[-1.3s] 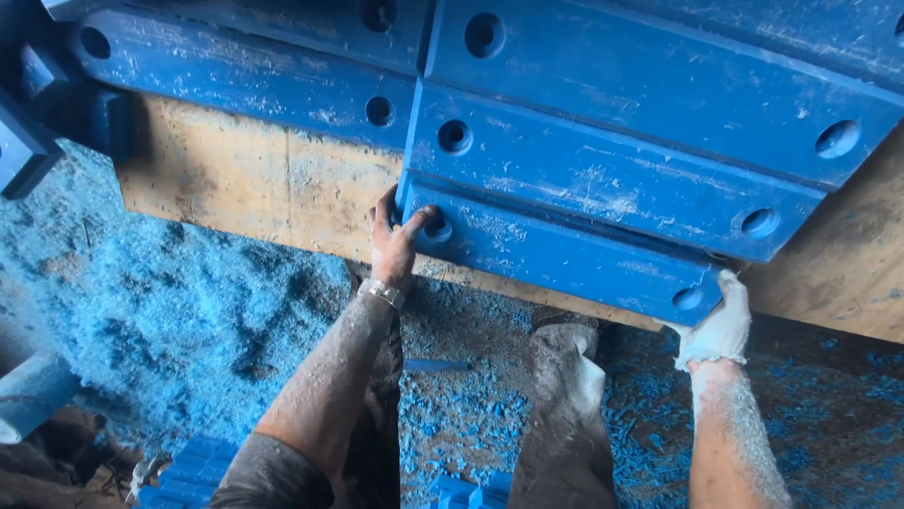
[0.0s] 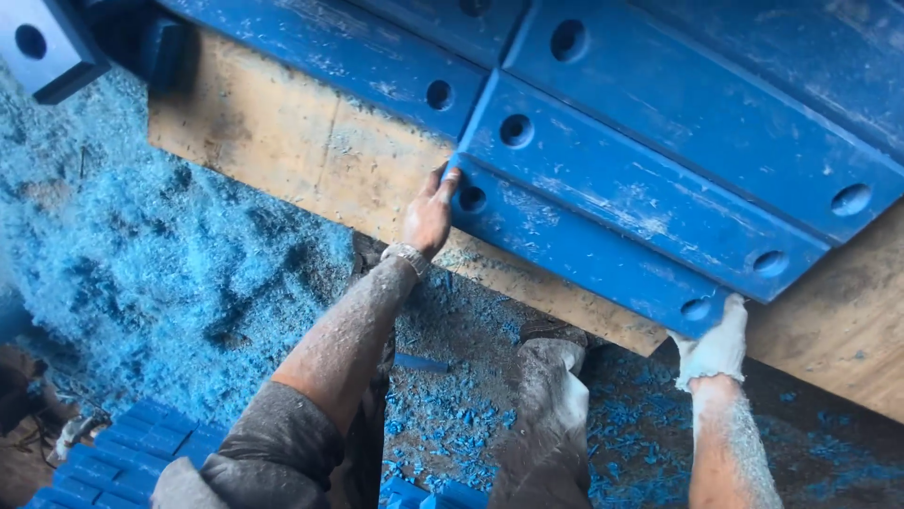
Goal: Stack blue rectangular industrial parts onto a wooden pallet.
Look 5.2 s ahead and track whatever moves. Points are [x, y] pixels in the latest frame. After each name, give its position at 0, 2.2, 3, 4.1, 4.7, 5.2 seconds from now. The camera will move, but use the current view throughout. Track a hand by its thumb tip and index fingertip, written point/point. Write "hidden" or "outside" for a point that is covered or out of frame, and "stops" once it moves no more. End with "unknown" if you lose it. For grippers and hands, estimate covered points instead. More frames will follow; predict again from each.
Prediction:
stack of blue plastic bars: hidden outside outside [548, 331] [565, 327] [576, 330]
left hand: [451, 172]/[447, 161] outside [111, 77]/[179, 78] [407, 240]/[399, 230] [404, 236]/[412, 242] [450, 218]/[440, 212]
right hand: [739, 298]/[720, 285] outside outside [697, 358]/[669, 364] [692, 381]/[665, 355] [703, 371]/[679, 365]

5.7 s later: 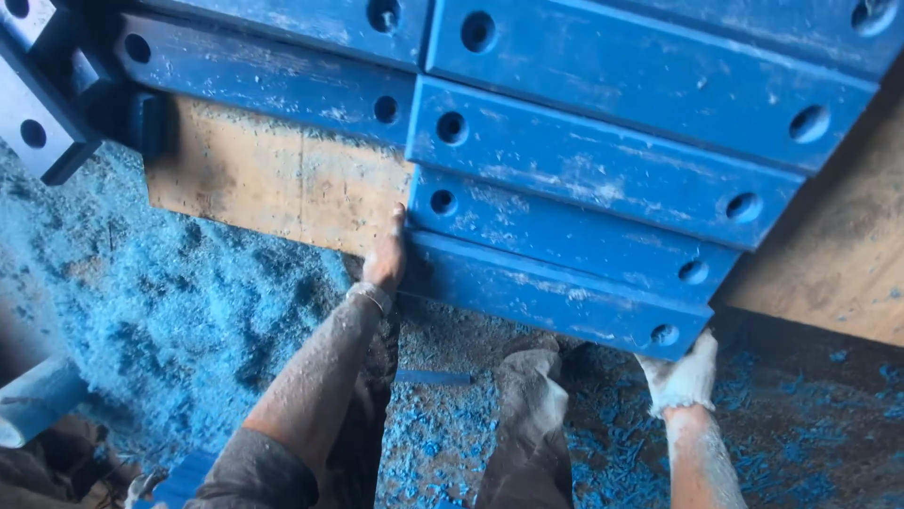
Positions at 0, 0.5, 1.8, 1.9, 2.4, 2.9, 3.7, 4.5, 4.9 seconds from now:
blue plastic bar with two holes: hidden hidden [350, 225] [395, 276] [561, 245] [555, 236] [566, 231] stops
left hand: [402, 209]/[402, 212] [369, 199]/[366, 200] [225, 385]/[184, 277] [246, 406]/[225, 279] [415, 242]/[449, 180] [430, 229]/[388, 188] [411, 222]/[371, 198] [394, 224]/[411, 219] [236, 207]/[253, 209]
right hand: [711, 312]/[685, 315] [743, 277]/[741, 278] [415, 140]/[424, 174] [519, 199]/[503, 243] [661, 329]/[627, 342] [683, 302]/[722, 311] [678, 294]/[719, 293] [704, 331]/[676, 326] [475, 246]/[491, 240]

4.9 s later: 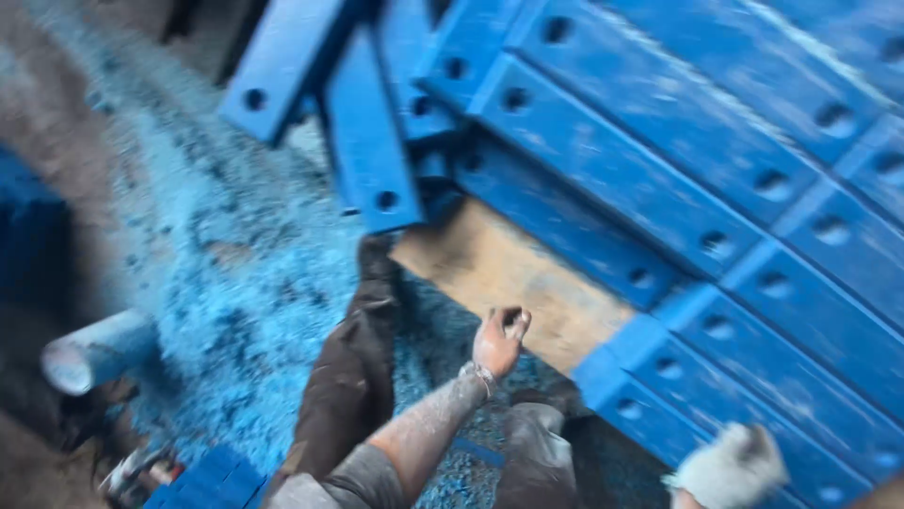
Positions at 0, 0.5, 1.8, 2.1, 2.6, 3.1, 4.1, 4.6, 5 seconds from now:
stack of blue plastic bars: [367, 127] [358, 92] [355, 74] [352, 92] [322, 66] [304, 145] [284, 154] [323, 204] [368, 238]
left hand: [522, 313]/[514, 310] [275, 93]/[241, 57] unknown
right hand: [733, 430]/[739, 427] [407, 176]/[394, 183] [382, 179]/[382, 173] [378, 181]/[385, 178] [383, 189]/[374, 179] [400, 223]/[397, 226] [395, 256]/[387, 246] [446, 266]/[444, 262] [493, 250]/[496, 275]

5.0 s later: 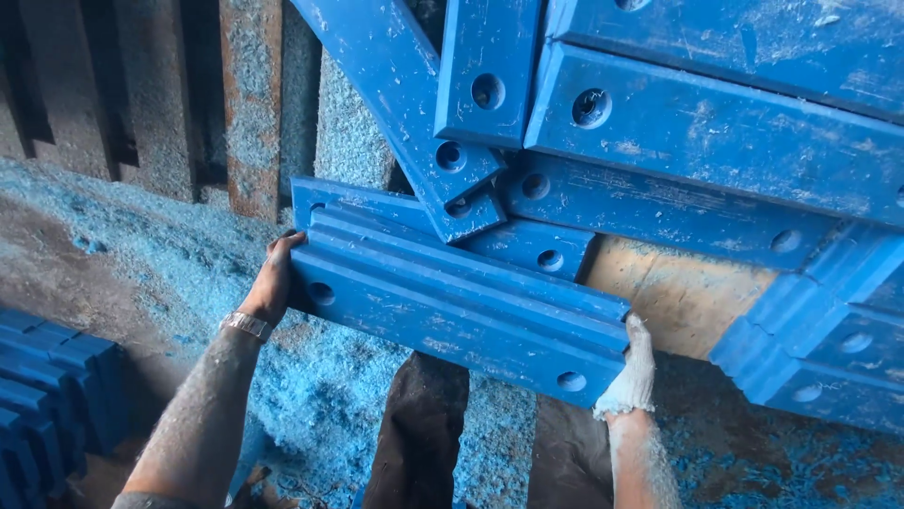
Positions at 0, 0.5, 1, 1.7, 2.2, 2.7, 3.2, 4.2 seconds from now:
stack of blue plastic bars: [455, 308] [465, 309] [549, 351] [570, 350] [571, 294] [636, 211] [628, 202] [625, 211]
blue plastic bar with two holes: hidden hidden hidden hidden hidden [616, 288] [591, 302] [659, 296]
left hand: [308, 227]/[306, 228] [326, 226]/[331, 234] [419, 266]/[427, 271] [456, 230]/[462, 233] [402, 224]/[407, 212] [485, 187]/[465, 173] [483, 268]/[447, 247] [444, 127]/[432, 127]
right hand: [626, 296]/[623, 304] [642, 325]/[632, 321] [732, 390]/[709, 374] [745, 418]/[718, 399] [796, 334]/[759, 322] [790, 310]/[797, 310] [699, 311]/[737, 312] [766, 319]/[706, 292]

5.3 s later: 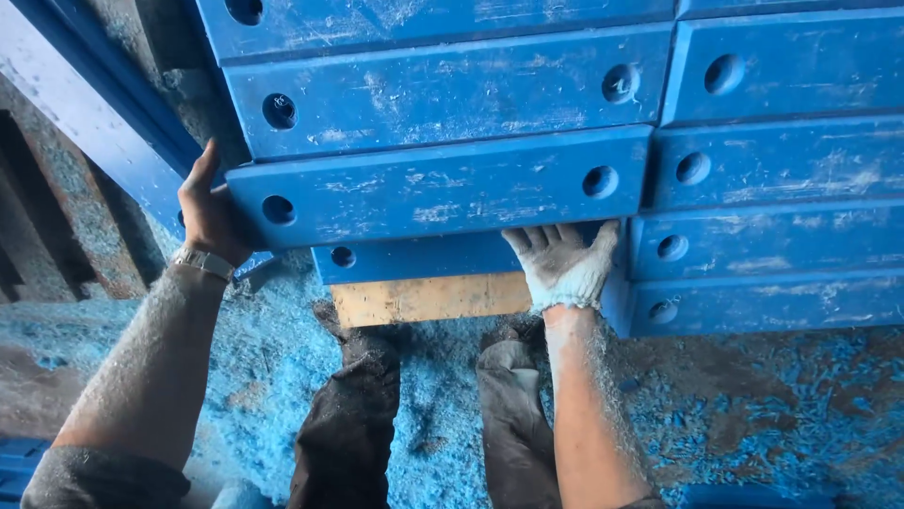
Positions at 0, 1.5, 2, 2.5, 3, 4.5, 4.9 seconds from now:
stack of blue plastic bars: [441, 191] [462, 185] stops
blue plastic bar with two holes: [431, 259] [399, 298] [441, 252] [422, 263] [437, 260] [437, 260] hidden
pair of blue plastic bars: [99, 113] [99, 113] [99, 113] [99, 113] [107, 162] [373, 348] [425, 273]
left hand: [206, 137]/[253, 168] [250, 300]/[243, 284] [319, 249]/[323, 250] [262, 245]/[271, 253] [254, 211]/[150, 216] [295, 397]/[293, 346] [339, 312]/[328, 267]
right hand: [617, 218]/[561, 194] [557, 274]/[572, 279] [533, 251]/[512, 253] [504, 264]/[470, 287] [264, 289]/[291, 264] [412, 348]/[408, 339] [509, 306]/[497, 301]

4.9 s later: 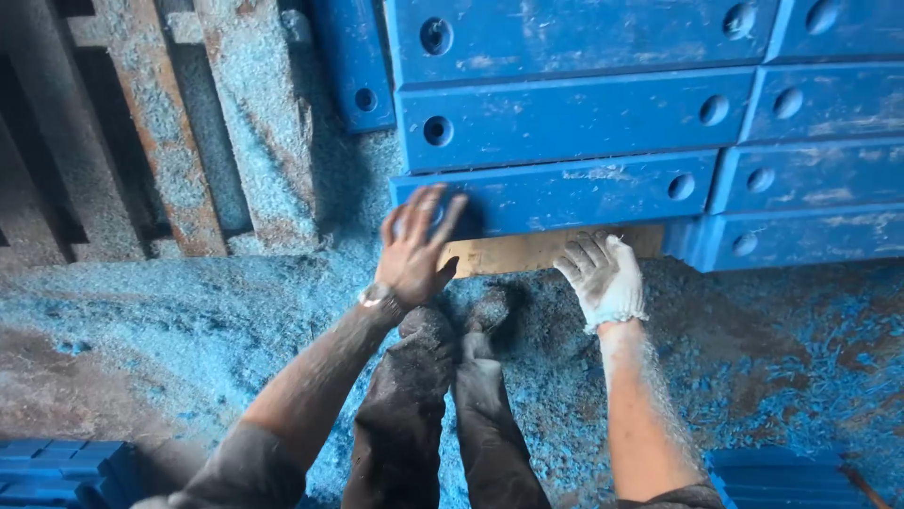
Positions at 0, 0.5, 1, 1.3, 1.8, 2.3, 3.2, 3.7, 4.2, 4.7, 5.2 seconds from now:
blue plastic bar with two holes: [353, 64] [353, 64] [353, 64] [353, 64] [353, 64] [353, 64] [356, 40] [297, 233] [346, 463] [534, 289] [545, 248]
left hand: [448, 251]/[457, 195] [394, 173]/[400, 175] [384, 172]/[396, 177] [393, 166]/[401, 171] [377, 209]/[395, 200] [369, 155]/[378, 163] [405, 128]/[358, 117] [304, 358]/[270, 346] outside [428, 314]/[388, 284] [432, 258]/[405, 249]
right hand: [613, 239]/[600, 236] [649, 198]/[615, 213] [671, 225]/[597, 220] [617, 218]/[551, 209] [498, 222]/[475, 222] [493, 224]/[476, 221] [505, 234]/[483, 233] [395, 292]/[381, 307] [439, 376]/[420, 376] [617, 283]/[594, 296] [617, 252]/[607, 260]

